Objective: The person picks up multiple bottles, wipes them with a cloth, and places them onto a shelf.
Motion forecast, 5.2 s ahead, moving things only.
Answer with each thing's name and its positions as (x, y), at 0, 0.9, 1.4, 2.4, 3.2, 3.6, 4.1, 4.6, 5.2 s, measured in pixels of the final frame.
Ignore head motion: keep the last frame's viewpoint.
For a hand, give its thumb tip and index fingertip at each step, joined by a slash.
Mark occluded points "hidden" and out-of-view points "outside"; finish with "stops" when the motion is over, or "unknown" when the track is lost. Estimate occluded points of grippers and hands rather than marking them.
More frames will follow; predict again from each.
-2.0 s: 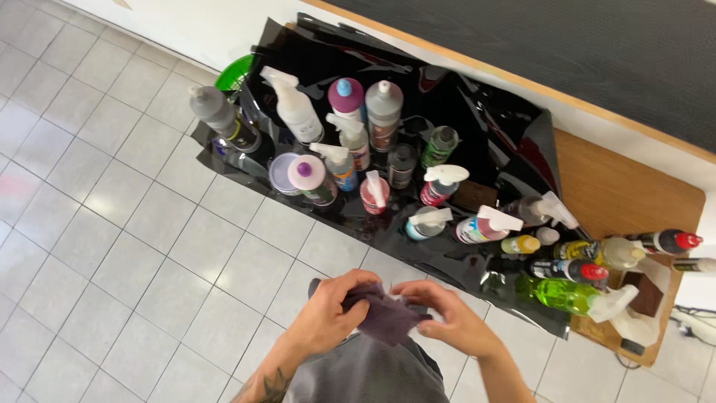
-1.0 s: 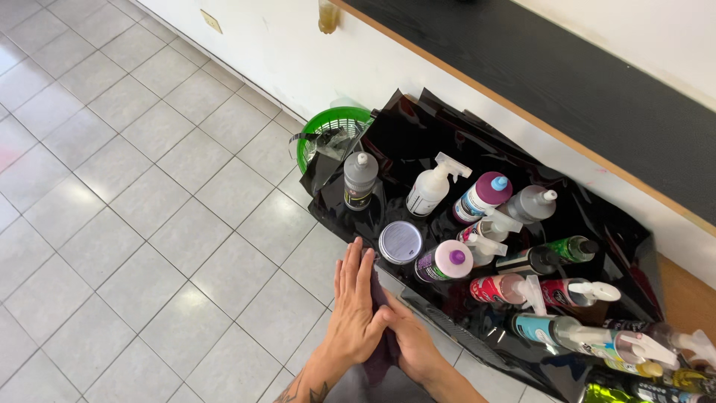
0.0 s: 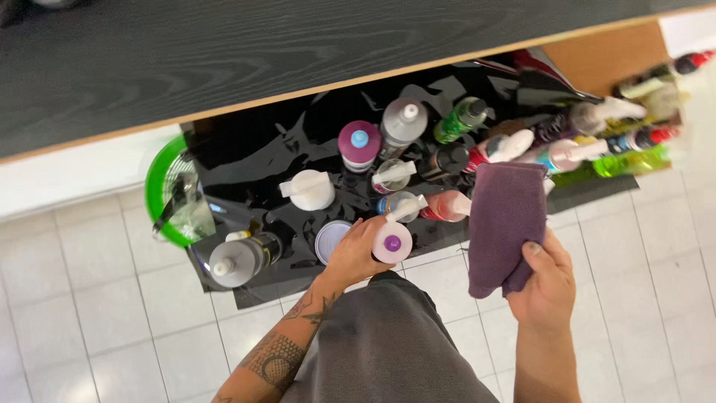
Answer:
purple cloth: (506, 227) (488, 356) (575, 367) (547, 308) (286, 257) (381, 251) (375, 311) (304, 283) (299, 315)
gray bottle with black and yellow label: (244, 260) (244, 260) (244, 260) (246, 254) (318, 361) (318, 365) (302, 374) (321, 321) (341, 293)
left hand: (395, 270)/(389, 223) (391, 276)/(397, 230) (383, 267)/(377, 217) (278, 260)/(219, 248) (325, 340)/(353, 289) (335, 350)/(364, 315) (329, 371)/(352, 326) (319, 236)/(321, 213) (333, 292)/(361, 246)
right hand: (528, 250)/(521, 224) (502, 380)/(508, 347) (588, 387)/(593, 363) (574, 322)/(560, 294) (348, 303)/(302, 261) (396, 301)/(390, 257) (371, 383)/(375, 340) (287, 334)/(306, 302) outside/(332, 303)

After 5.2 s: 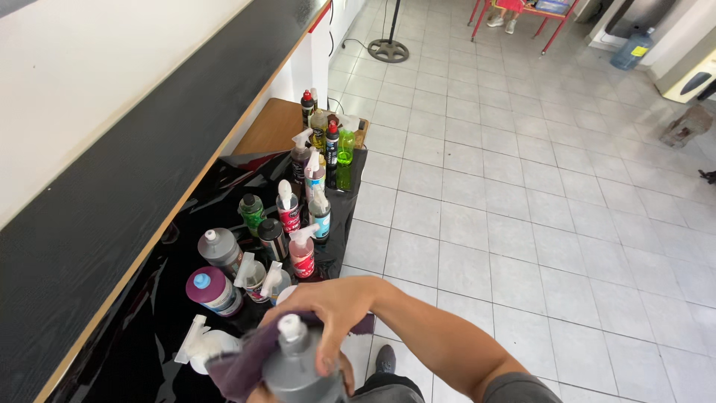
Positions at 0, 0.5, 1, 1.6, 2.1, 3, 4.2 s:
purple cloth: (244, 364) (279, 295) (285, 302) (293, 311) (262, 311) (269, 317) (339, 299)
gray bottle with black and yellow label: (302, 369) (277, 348) (322, 360) (273, 342) (293, 339) hidden (184, 291)
left hand: (295, 375)/(283, 335) (275, 349)/(274, 350) (317, 343)/(304, 330) (279, 356)/(277, 364) (272, 359)/(291, 324) (314, 335)/(289, 316) (221, 253)/(94, 246)
right hand: (324, 378)/(263, 343) (284, 320)/(284, 315) (264, 345)/(292, 319) (280, 358)/(274, 299) (309, 365)/(279, 312) (274, 354)/(268, 330) (349, 287)/(345, 296)

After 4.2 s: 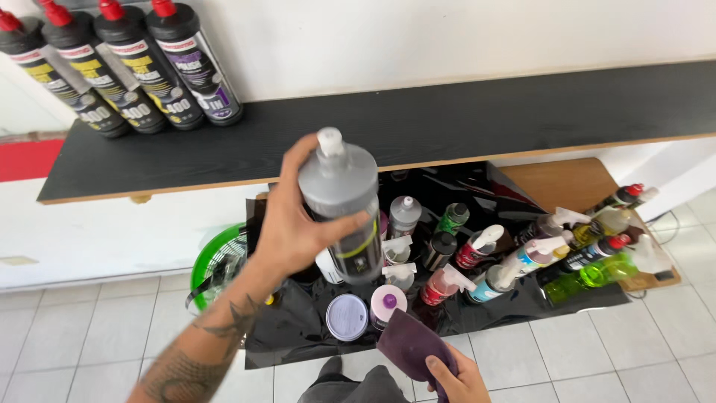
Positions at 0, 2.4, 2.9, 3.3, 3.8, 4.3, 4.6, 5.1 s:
purple cloth: (414, 347) (441, 370) outside outside outside (454, 344) (435, 337) (384, 319)
gray bottle with black and yellow label: (345, 213) hidden (250, 80) stops
gray bottle with brown label: (404, 216) (404, 216) (409, 220) (411, 224) (424, 212) (410, 232) (362, 277) (307, 286)
right hand: (430, 353)/(421, 352) (449, 384)/(444, 388) outside outside outside (493, 368)/(462, 347) (387, 341)/(399, 318) (350, 364)/(391, 331)

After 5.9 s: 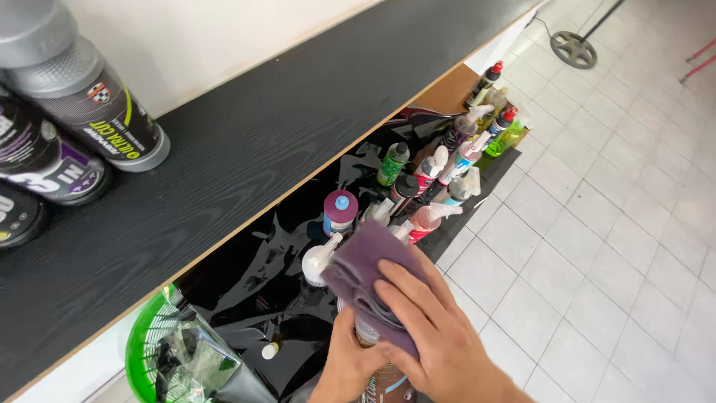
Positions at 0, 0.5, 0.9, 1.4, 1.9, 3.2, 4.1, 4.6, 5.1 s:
purple cloth: (375, 280) (466, 247) (502, 217) (525, 224) (546, 239) (383, 285) (420, 276) (443, 281) (505, 294)
gray bottle with brown label: (383, 364) (462, 316) (494, 292) (478, 293) (503, 292) (302, 178) (201, 85) (162, 66) (208, 90)
left hand: (401, 343)/(391, 318) (468, 341)/(478, 309) (503, 309)/(503, 277) (503, 299)/(476, 272) (543, 303)/(502, 267) (341, 183)/(280, 146) (215, 52)/outside (163, 27)/outside (261, 45)/(235, 20)
right hand: (384, 343)/(383, 289) (511, 333)/(447, 252) (546, 290)/(505, 213) (530, 263)/(523, 245) (569, 290)/(547, 276) (400, 294)/(379, 283) (428, 297)/(416, 272) (455, 300)/(444, 281) (511, 302)/(498, 287)

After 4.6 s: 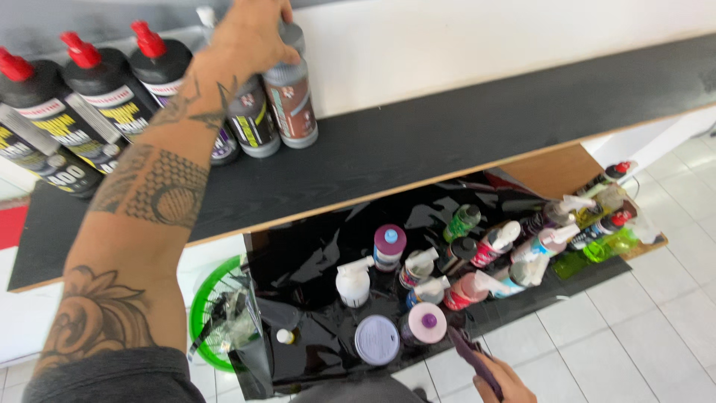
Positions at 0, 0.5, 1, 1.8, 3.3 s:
purple cloth: (472, 358) outside outside (555, 393) (412, 377)
gray bottle with brown label: (290, 92) (307, 112) stops
magenta bottle with blue cap: (388, 246) (388, 246) (391, 245) (395, 224) outside
left hand: (299, 68)/(289, 26) (355, 90)/(341, 70) (388, 264)/(395, 222) (380, 252)/(385, 206) outside
right hand: (479, 385)/(474, 359) outside/(536, 396) outside (562, 400)/(544, 380) (397, 394)/(426, 383)

